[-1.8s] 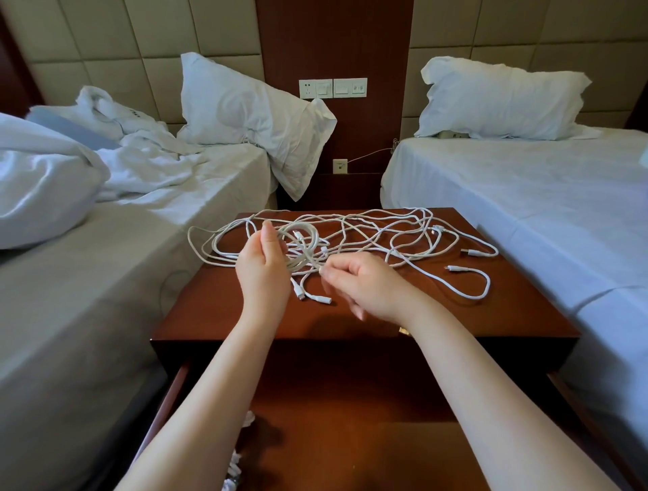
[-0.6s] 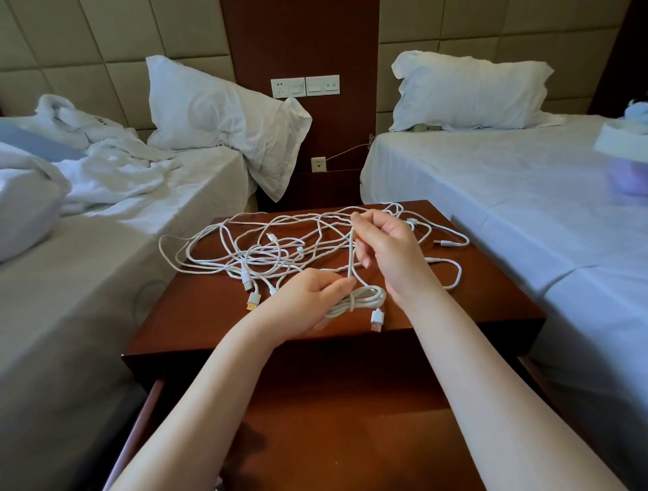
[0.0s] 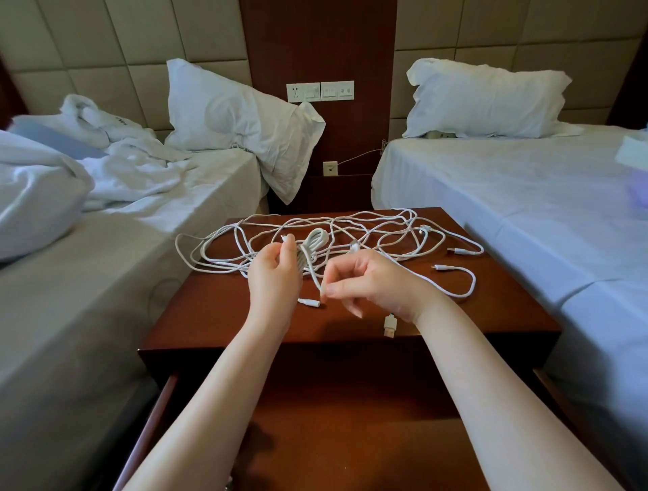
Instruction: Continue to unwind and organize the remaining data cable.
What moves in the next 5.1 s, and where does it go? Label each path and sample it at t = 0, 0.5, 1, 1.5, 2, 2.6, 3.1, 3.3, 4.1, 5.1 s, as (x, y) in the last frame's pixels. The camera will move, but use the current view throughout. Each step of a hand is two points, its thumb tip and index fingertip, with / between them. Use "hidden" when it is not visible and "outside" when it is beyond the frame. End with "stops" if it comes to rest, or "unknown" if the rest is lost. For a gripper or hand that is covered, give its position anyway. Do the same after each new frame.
white data cable: (310, 249) (346, 258) (355, 285) (300, 254) (337, 257) (339, 290) (326, 278) (327, 278) (335, 289) (319, 271)
left hand: (290, 234)/(292, 264) (338, 228)/(328, 253) (349, 258)/(339, 277) (278, 232)/(278, 254) (327, 229)/(324, 250) (334, 265)/(326, 281) (312, 252)/(307, 279) (314, 252)/(310, 278) (325, 262)/(319, 282) (309, 246)/(310, 270)
right hand: (319, 287)/(326, 299) (334, 268)/(336, 282) (360, 242)/(365, 258) (308, 273)/(310, 285) (334, 265)/(332, 270) (344, 265)/(345, 272) (335, 269)/(333, 269) (336, 272)/(334, 273) (342, 268)/(335, 269) (332, 266)/(327, 265)

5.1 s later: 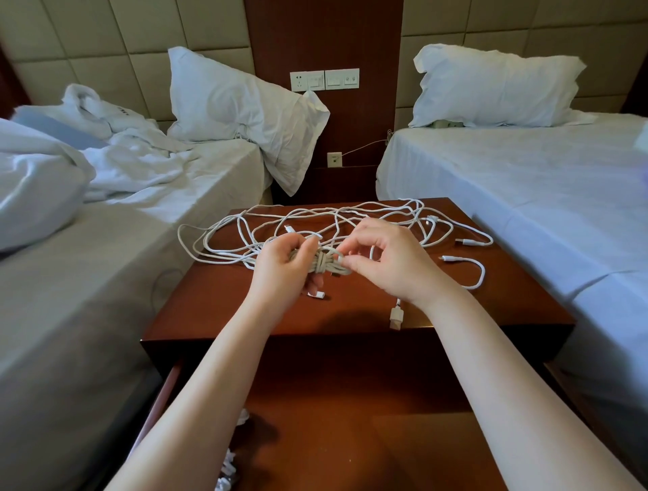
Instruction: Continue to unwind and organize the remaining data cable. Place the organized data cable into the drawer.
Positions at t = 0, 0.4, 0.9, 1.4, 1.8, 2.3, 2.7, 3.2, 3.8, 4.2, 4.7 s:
white data cable: (323, 261) (328, 262) (322, 257) (318, 257) (297, 279) (270, 362) (241, 450) outside outside stops
left hand: (313, 236)/(314, 261) (321, 237)/(317, 262) (310, 231)/(306, 253) (304, 231)/(302, 253) (278, 245)/(277, 273) (247, 339)/(261, 346) (225, 415)/(233, 419) outside (243, 482)/outside (233, 459)/(234, 463) (263, 333)/(266, 336)
right hand: (336, 257)/(331, 255) (337, 257)/(339, 257) (334, 257)/(326, 240) (329, 267)/(320, 243) (308, 286)/(303, 267) (276, 366)/(281, 351) (249, 461)/(249, 433) outside outside outside (293, 360)/(285, 359)

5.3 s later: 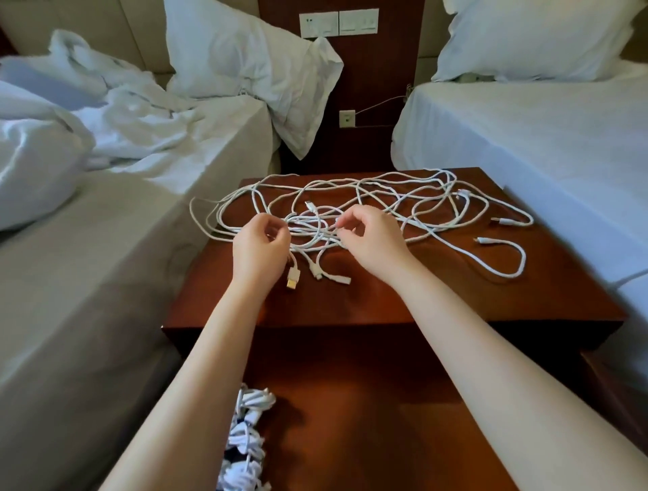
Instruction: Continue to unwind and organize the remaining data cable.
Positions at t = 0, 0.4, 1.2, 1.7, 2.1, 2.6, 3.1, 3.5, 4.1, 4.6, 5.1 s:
white data cable: (390, 211) (390, 211) (368, 211) (346, 224) (347, 227) (326, 239) (314, 249) (352, 232) (315, 245) (282, 232) (336, 263)
left hand: (281, 226)/(287, 224) (287, 235)/(287, 225) (304, 211)/(313, 237) (325, 220)/(331, 239) (337, 231)/(320, 269) (319, 204)/(348, 214) (271, 220)/(286, 225) (343, 224)/(358, 263) (310, 201)/(328, 226) (274, 215)/(288, 239) (349, 243)/(342, 282)
right hand: (342, 229)/(336, 227) (316, 231)/(325, 231) (353, 205)/(348, 208) (361, 218)/(358, 184) (370, 212)/(366, 219) (320, 259)/(317, 279) (333, 243)/(339, 252) (353, 216)/(353, 217) (310, 269)/(311, 278) (328, 247)/(331, 256) (351, 227)/(353, 232)

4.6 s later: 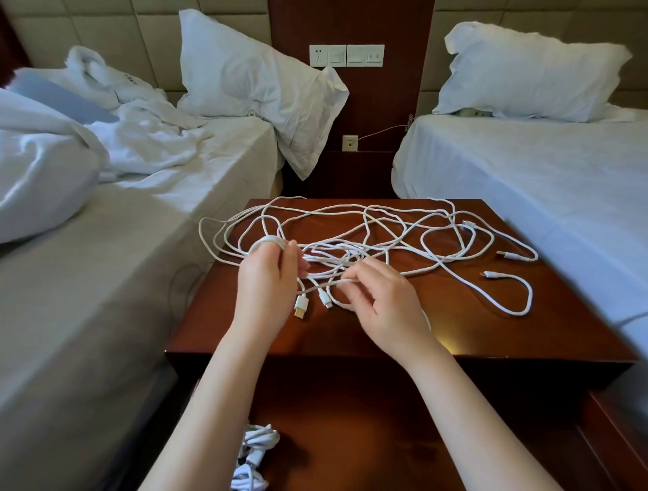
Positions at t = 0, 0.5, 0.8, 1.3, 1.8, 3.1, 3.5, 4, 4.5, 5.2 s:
white data cable: (289, 255) (344, 289) (344, 285) (282, 240) (295, 251) (284, 248) (313, 267) (357, 290) (350, 310) (345, 301)
left hand: (288, 241)/(300, 265) (363, 274)/(355, 314) (362, 280)/(373, 304) (285, 224)/(295, 225) (306, 255)/(315, 265) (289, 226)/(295, 232) (314, 252)/(327, 272) (371, 294)/(367, 315) (369, 295)/(377, 324) (336, 237)/(347, 296)
right hand: (341, 276)/(342, 284) (365, 257)/(365, 261) (356, 272)/(341, 274) (323, 298)/(330, 309) (353, 263)/(363, 272) (331, 295)/(337, 310) (362, 258)/(367, 271) (369, 250)/(365, 263) (361, 273)/(355, 289) (352, 266)/(360, 283)

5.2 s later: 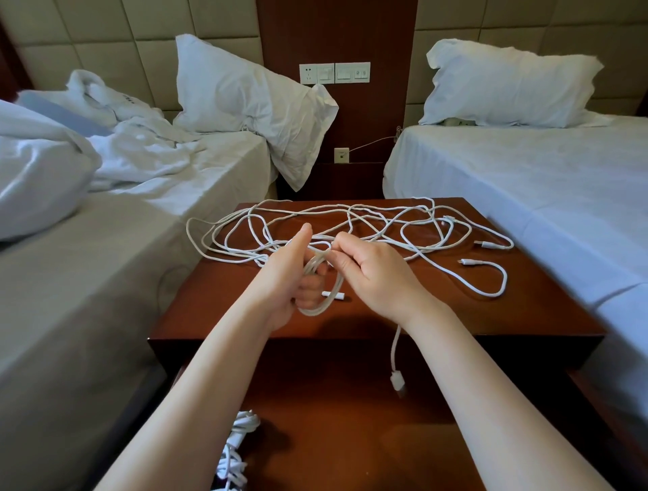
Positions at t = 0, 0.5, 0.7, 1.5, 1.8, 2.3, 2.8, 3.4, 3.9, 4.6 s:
white data cable: (320, 282) (336, 252) (327, 247) (282, 240) (325, 238) (375, 298) (320, 247) (334, 245) (368, 289) (301, 235)
left hand: (311, 223)/(321, 275) (327, 239)/(328, 253) (304, 229)/(315, 253) (242, 217)/(263, 246) (297, 202)/(308, 235) (379, 273)/(367, 302) (301, 228)/(298, 261) (321, 214)/(314, 243) (366, 260)/(358, 278) (278, 214)/(282, 230)
right hand: (325, 248)/(335, 266) (353, 222)/(355, 248) (348, 220)/(351, 249) (298, 274)/(307, 302) (331, 249)/(352, 279) (371, 217)/(382, 248) (331, 242)/(336, 264) (330, 259)/(336, 283) (363, 226)/(366, 248) (303, 264)/(298, 270)

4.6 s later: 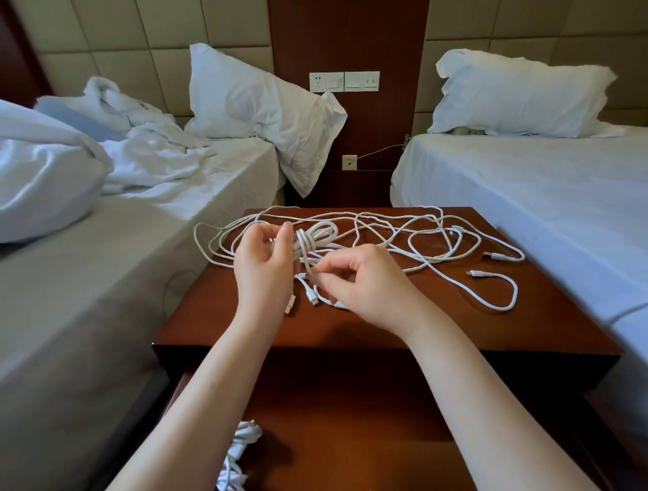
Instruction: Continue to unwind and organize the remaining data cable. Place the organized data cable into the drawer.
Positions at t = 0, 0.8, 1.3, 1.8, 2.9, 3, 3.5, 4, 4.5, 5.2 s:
white data cable: (308, 243) (344, 294) (337, 291) (338, 292) (323, 272) (321, 271) (321, 275) (325, 273) (318, 273) (282, 366)
left hand: (286, 221)/(289, 237) (347, 275)/(344, 278) (334, 268)/(325, 285) (333, 267)/(327, 290) (315, 243)/(319, 271) (314, 243)/(319, 264) (321, 251)/(327, 268) (324, 246)/(329, 261) (311, 241)/(308, 267) (261, 306)/(266, 336)
right hand: (310, 272)/(305, 279) (355, 268)/(353, 281) (347, 279)/(342, 279) (346, 278)/(344, 275) (334, 268)/(336, 265) (333, 268)/(334, 264) (335, 279)/(338, 279) (331, 270)/(337, 262) (326, 267)/(329, 268) (284, 375)/(281, 345)

